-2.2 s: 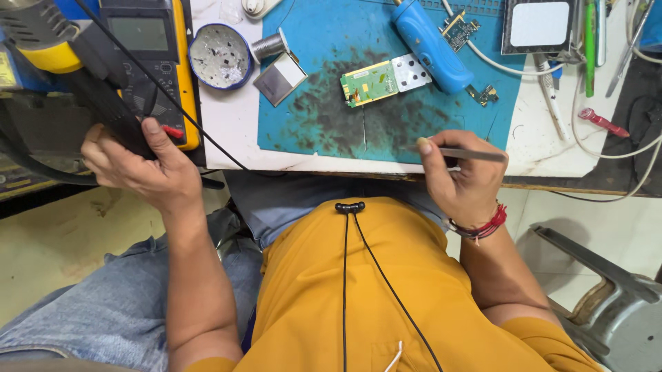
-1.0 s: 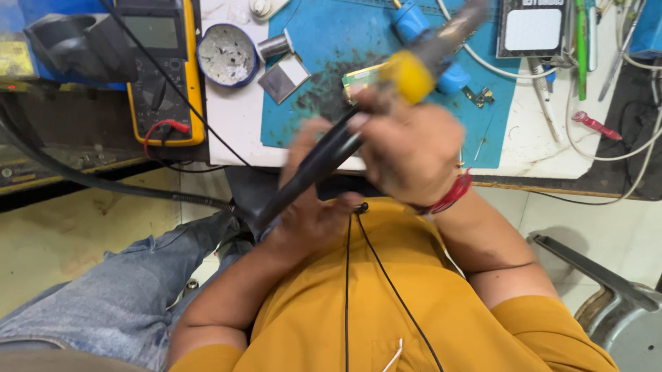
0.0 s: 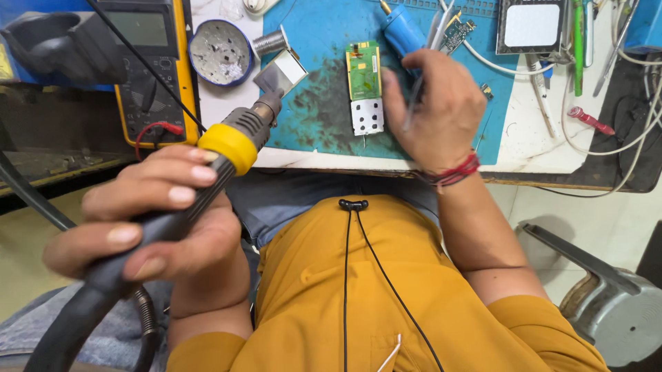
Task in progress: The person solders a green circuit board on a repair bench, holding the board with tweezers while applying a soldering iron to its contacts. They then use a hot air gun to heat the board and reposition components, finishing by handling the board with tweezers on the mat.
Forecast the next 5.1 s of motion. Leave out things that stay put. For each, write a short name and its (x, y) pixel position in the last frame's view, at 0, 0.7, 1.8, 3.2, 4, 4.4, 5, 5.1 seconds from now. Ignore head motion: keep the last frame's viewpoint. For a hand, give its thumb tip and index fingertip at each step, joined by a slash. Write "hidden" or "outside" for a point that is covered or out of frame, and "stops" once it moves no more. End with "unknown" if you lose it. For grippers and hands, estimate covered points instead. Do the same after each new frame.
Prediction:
black and yellow hot air gun: (225, 151) (250, 151) (323, 102) (315, 110) (315, 115) stops
metal tweezers: (427, 64) (357, 74) (464, 140) (403, 159) stops
green circuit board: (364, 89) (341, 97) (366, 112) stops
left hand: (142, 262)/(117, 215) (224, 187)/(212, 183) (360, 58)/(334, 92) (347, 65)/(328, 91) (348, 73)/(328, 98) (346, 73)/(329, 99) stops
right hand: (385, 76)/(406, 65) (369, 111)/(347, 88) (472, 154)/(468, 132) (391, 151)/(392, 141) (393, 150)/(392, 141) (394, 154)/(390, 141) (395, 161)/(387, 143) (395, 162)/(387, 143)

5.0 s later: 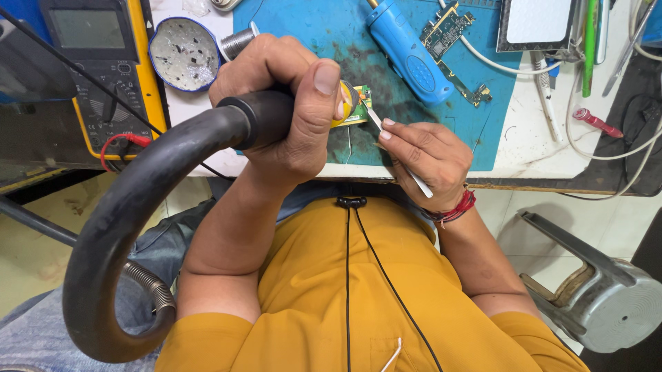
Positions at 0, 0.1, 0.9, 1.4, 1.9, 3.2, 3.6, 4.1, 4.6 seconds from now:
black and yellow hot air gun: (298, 112) (298, 112) (296, 113) (297, 113) (295, 115) (304, 108) (297, 123) (160, 197) (166, 191)
metal tweezers: (396, 149) (396, 149) (397, 149) (397, 149) (397, 149) (396, 150) (402, 137) (397, 136) (366, 42)
small orange flex connector: (362, 96) (362, 96) (362, 96) (362, 96) (362, 96) (364, 94) (367, 79) (363, 79) (309, 28)
left hand: (329, 63)/(312, 91) (329, 63)/(312, 91) (331, 65)/(313, 90) (329, 63)/(312, 91) (329, 69)/(312, 93) (349, 58)/(321, 86) (240, 155)/(241, 160) outside/(83, 284) outside/(83, 282)
right hand: (391, 151)/(383, 133) (392, 152)/(384, 133) (395, 153)/(384, 132) (394, 154)/(384, 133) (394, 154)/(383, 134) (391, 156)/(383, 134) (392, 131)/(389, 119) (382, 126)/(387, 110) (342, 40)/(354, 18)

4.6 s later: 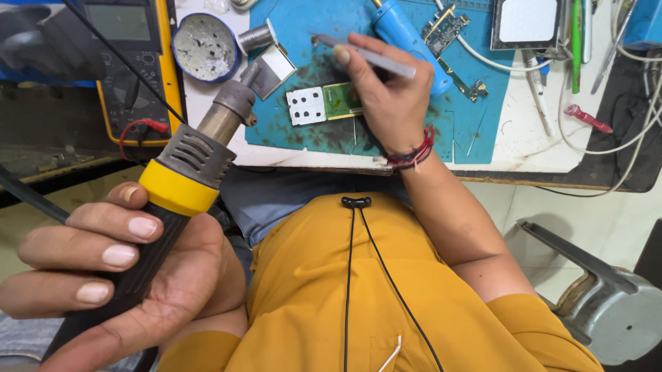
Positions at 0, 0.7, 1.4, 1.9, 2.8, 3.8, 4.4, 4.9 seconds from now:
black and yellow hot air gun: (178, 189) (189, 194) (195, 193) (207, 193) (343, 151) (254, 158) (338, 80) (338, 89)
metal tweezers: (366, 56) (386, 168) (437, 121) (456, 128) (446, 165) hidden (418, 148) (397, 171)
green circuit board: (329, 103) (329, 103) (358, 102) (374, 123) stops
left hand: outside/(97, 274) outside/(112, 277) outside/(114, 281) outside/(115, 271) (338, 153)/(320, 170) (300, 121)/(277, 149) (401, 54)/(357, 91) (400, 64)/(357, 96)
right hand: (344, 53)/(355, 34) (378, 165)/(379, 159) (427, 118)/(427, 109) (447, 125)/(455, 110) (440, 160)/(445, 153) (421, 98)/(408, 91) (411, 155)/(421, 140) (387, 169)/(393, 166)

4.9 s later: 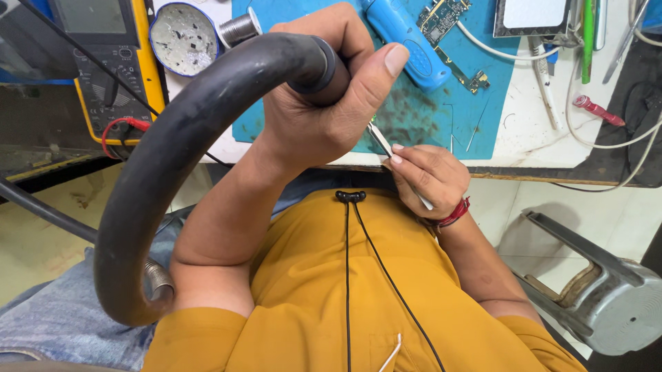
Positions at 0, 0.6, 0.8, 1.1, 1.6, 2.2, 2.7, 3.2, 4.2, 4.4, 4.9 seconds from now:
black and yellow hot air gun: (333, 81) (330, 88) (330, 90) (330, 90) (330, 89) (326, 88) (324, 90) (321, 100) (313, 127) (308, 134) (299, 144)
metal tweezers: (398, 163) (395, 164) (395, 164) (395, 164) (395, 164) (395, 164) (395, 164) (395, 163) (409, 155) stops
right hand: (389, 161)/(394, 158) (394, 164)/(387, 159) (395, 165)/(386, 159) (396, 165)/(387, 158) (397, 166)/(387, 159) (396, 166)/(387, 159) (393, 164)/(387, 159) (396, 166)/(388, 159) (403, 154)/(407, 152) stops

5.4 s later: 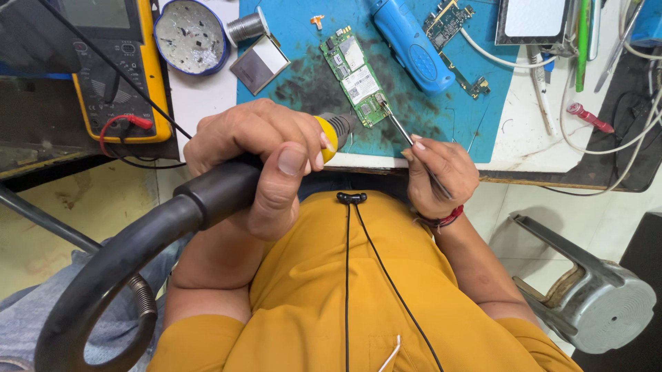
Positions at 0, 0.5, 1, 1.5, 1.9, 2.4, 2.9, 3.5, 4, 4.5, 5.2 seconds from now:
black and yellow hot air gun: (321, 141) (352, 128) (361, 122) (264, 161) (252, 172) (260, 174) (258, 176) (291, 164) (327, 151) (356, 130) (352, 131)
metal tweezers: (417, 150) (432, 140) (434, 139) (428, 131) (351, 51) (455, 124) (375, 72) (460, 152) (444, 147) stops
green circuit board: (355, 76) (358, 73) (358, 74) (358, 74) (358, 74) (358, 74) (354, 65) (369, 90) stops
left hand: (299, 148)/(285, 166) (334, 144)/(323, 156) (353, 135)/(340, 150) (198, 213)/(202, 205) (176, 234)/(182, 223) (190, 241)/(196, 227) (191, 238)/(195, 225) (244, 201)/(242, 200) (296, 174)/(287, 180) (332, 131)/(324, 149) (326, 133)/(317, 147)
right hand: (406, 147)/(416, 145) (425, 139)/(434, 131) (426, 139)/(436, 130) (418, 127)/(429, 118) (344, 53)/(348, 34) (448, 119)/(460, 105) (359, 104)/(364, 77) (449, 144)/(450, 137) (425, 144)/(434, 128) stops

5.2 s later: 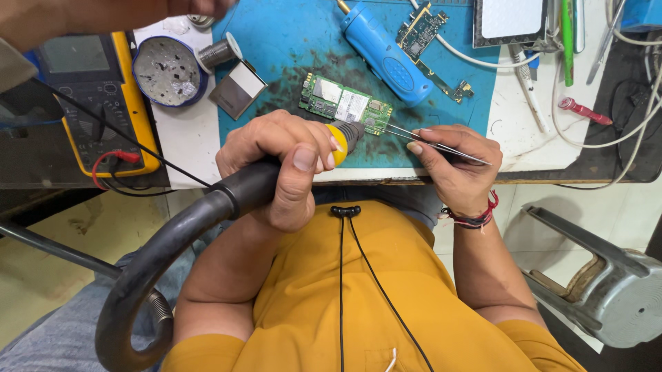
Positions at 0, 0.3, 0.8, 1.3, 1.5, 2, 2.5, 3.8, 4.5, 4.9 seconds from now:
black and yellow hot air gun: (334, 145) (335, 145) (335, 145) (334, 145) (334, 145) (307, 161) (261, 192) (196, 203) (200, 201) (189, 204)
metal tweezers: (438, 146) (437, 144) (436, 146) (436, 146) (436, 146) (438, 138) (431, 83) (350, 85) (347, 109) (323, 118)
green circuit board: (345, 104) (345, 104) (345, 104) (345, 104) (345, 104) (345, 104) (345, 104) (322, 114) (331, 114) (330, 109)
small silver metal connector: (370, 121) (370, 121) (370, 121) (370, 121) (370, 121) (372, 119) (339, 29) hidden hidden hidden
left hand: (307, 149)/(301, 163) (309, 150)/(302, 165) (309, 151)/(302, 164) (308, 150)/(301, 166) (307, 150)/(300, 166) (262, 192)/(259, 198) (196, 243)/(203, 237) (94, 291)/(119, 270) (103, 283)/(128, 268) (82, 294)/(112, 274)
right hand: (416, 146)/(424, 132) (416, 146)/(423, 132) (414, 146)/(421, 134) (415, 146)/(422, 134) (414, 147)/(422, 135) (415, 136)/(425, 123) (413, 79)/(428, 63) (321, 138)/(330, 94) (320, 143)/(329, 123) (310, 140)/(308, 134)

